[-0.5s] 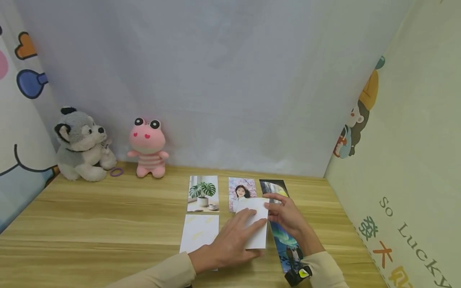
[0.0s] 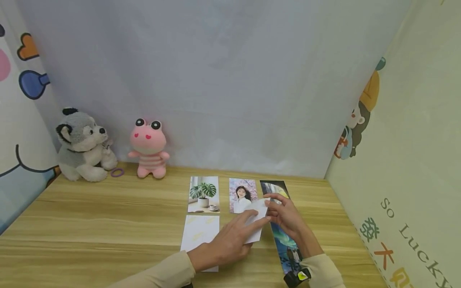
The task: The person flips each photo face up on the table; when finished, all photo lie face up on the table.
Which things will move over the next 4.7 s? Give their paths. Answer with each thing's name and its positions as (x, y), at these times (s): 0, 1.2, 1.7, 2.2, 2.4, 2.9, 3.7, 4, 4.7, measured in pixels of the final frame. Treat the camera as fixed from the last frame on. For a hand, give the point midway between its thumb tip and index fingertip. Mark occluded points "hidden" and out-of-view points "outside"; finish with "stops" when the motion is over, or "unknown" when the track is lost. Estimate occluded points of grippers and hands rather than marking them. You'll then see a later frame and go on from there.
red parrot photo: (252, 221) (252, 211) (245, 208) (242, 204) (242, 204) (243, 203) (247, 218) (246, 223) (244, 227)
left hand: (256, 225) (247, 208) (236, 193) (228, 190) (227, 190) (230, 190) (233, 188) (236, 190) (234, 196)

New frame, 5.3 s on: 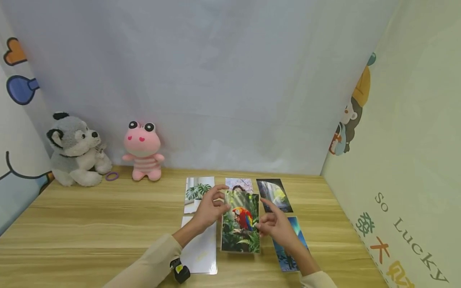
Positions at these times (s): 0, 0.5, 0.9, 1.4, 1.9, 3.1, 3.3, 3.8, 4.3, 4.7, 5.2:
red parrot photo: (241, 222) (245, 236) (246, 244) (246, 244) (242, 247) stops
green jungle tree photo: (200, 246) (200, 246) (200, 246) (200, 246) (200, 246) (198, 243) (198, 242) (206, 225) (205, 221) (202, 217) (195, 203)
left hand: (228, 194) (230, 216) (232, 228) (233, 227) (204, 233) (192, 250) (191, 249) (208, 226) (207, 213) (199, 206) (185, 191)
right hand: (253, 206) (255, 219) (254, 227) (253, 229) (240, 213) (208, 207) (205, 212) (213, 199) (216, 189) (216, 188) (215, 193)

